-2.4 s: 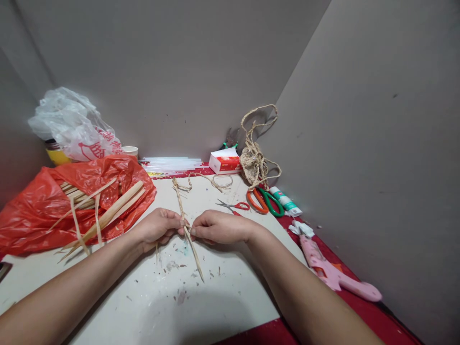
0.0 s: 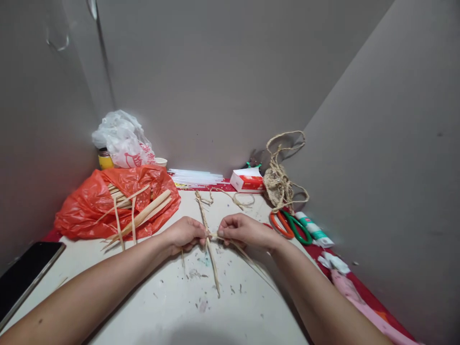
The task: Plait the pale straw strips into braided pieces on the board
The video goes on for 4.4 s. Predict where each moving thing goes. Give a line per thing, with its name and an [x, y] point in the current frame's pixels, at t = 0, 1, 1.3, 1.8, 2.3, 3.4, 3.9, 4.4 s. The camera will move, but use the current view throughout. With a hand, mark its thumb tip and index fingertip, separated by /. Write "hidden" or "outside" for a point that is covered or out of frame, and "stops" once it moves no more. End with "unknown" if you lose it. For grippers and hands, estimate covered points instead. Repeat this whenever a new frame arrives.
thin pale straw strip: [124, 202] [125, 204] [180, 210] [246, 270] [241, 284] [240, 276] [244, 271] hidden
left hand: [211, 236]/[207, 239] [207, 229]/[207, 227] [210, 237]/[206, 239] [212, 235]/[206, 240] [213, 235]/[208, 240] [214, 233]/[210, 237] stops
right hand: [219, 234]/[222, 237] [137, 178]/[142, 185] [186, 170]/[189, 162] [223, 237]/[229, 246] [217, 247]/[226, 256] [217, 239]/[215, 242] [217, 240]/[222, 248] [213, 239]/[219, 247]

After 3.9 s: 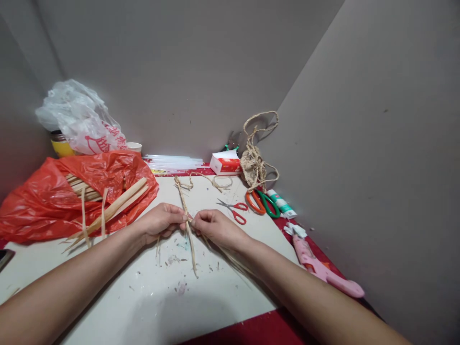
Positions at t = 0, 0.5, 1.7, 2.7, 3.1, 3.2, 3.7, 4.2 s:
left hand: [190, 219]/[188, 223] [190, 222]/[189, 224] [194, 219]/[191, 221] [189, 225]/[193, 232] [191, 228]/[185, 238] [192, 231]/[187, 240] [196, 237]/[190, 245] [196, 226]/[194, 233]
right hand: [194, 224]/[198, 232] [190, 225]/[197, 232] [191, 216]/[190, 227] [190, 224]/[194, 232] stops

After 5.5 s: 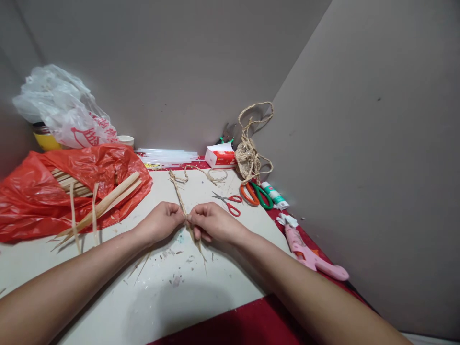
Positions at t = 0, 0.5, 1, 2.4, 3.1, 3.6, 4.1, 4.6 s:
right hand: [190, 218]/[191, 227] [188, 229]/[187, 233] [189, 211]/[194, 227] [184, 222]/[187, 227] [186, 224]/[188, 230] [189, 225]/[193, 234] [188, 229]/[186, 238] [197, 218]/[200, 229]

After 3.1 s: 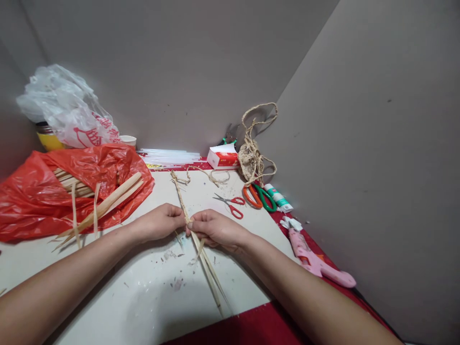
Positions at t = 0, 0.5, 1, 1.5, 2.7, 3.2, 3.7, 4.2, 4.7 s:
long pale straw strip: [75, 216] [75, 216] [75, 216] [75, 216] [75, 216] [40, 226] [39, 238] [37, 248] [37, 248]
flat pale straw strip: [95, 210] [95, 210] [95, 210] [95, 210] [95, 210] [95, 210] [71, 224] [107, 272] [159, 273]
left hand: [188, 223]/[187, 233] [190, 223]/[186, 229] [189, 224]/[184, 231] [193, 223]/[185, 226] [172, 218]/[162, 223] [107, 163]/[93, 171] [92, 186]/[81, 190] [142, 222]/[136, 222] [189, 230]/[179, 227]
right hand: [188, 226]/[190, 232] [191, 226]/[195, 236] [190, 231]/[188, 240] [199, 220]/[202, 231] [190, 221]/[195, 228] [188, 222]/[197, 228] [187, 222]/[196, 229] [186, 220]/[197, 229] [188, 219]/[196, 228]

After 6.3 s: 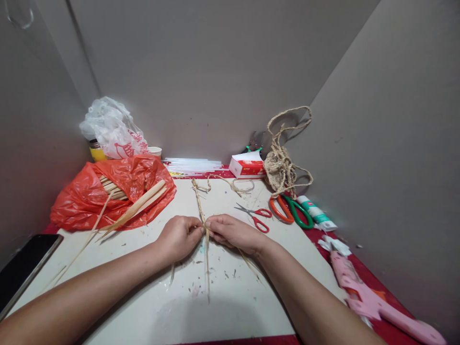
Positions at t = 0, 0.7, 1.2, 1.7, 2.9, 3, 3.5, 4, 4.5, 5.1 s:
left hand: [201, 230]/[204, 239] [199, 231]/[200, 240] [199, 231]/[193, 241] [197, 239]/[199, 247] [199, 235]/[199, 248] [197, 233]/[200, 246] [202, 230]/[198, 242] [201, 231]/[195, 239] [202, 232]/[199, 242] [206, 230]/[200, 238]
right hand: [206, 225]/[216, 236] [203, 224]/[214, 236] [200, 231]/[210, 238] [197, 232]/[198, 246] [195, 232]/[200, 243] [197, 233]/[201, 242] [202, 235]/[204, 246] [206, 234]/[209, 247] [201, 240]/[201, 255] [198, 241]/[208, 258]

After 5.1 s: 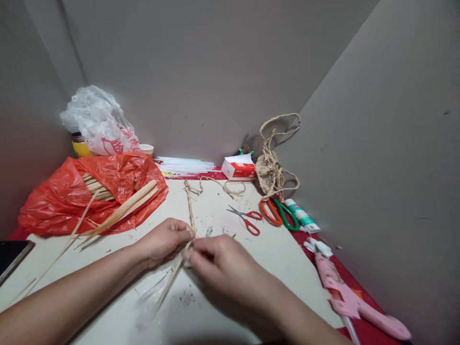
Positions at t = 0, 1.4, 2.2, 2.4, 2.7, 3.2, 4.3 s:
left hand: [199, 235]/[193, 244] [195, 239]/[194, 249] [195, 243]/[198, 246] [186, 228]/[188, 223] [190, 236]/[191, 245] [194, 234]/[190, 247] [194, 238]/[190, 247]
right hand: [191, 248]/[201, 264] [194, 235]/[199, 247] [190, 237]/[197, 252] [191, 232]/[189, 243] [190, 233]/[191, 246] [190, 234]/[194, 250] [189, 242]/[189, 256]

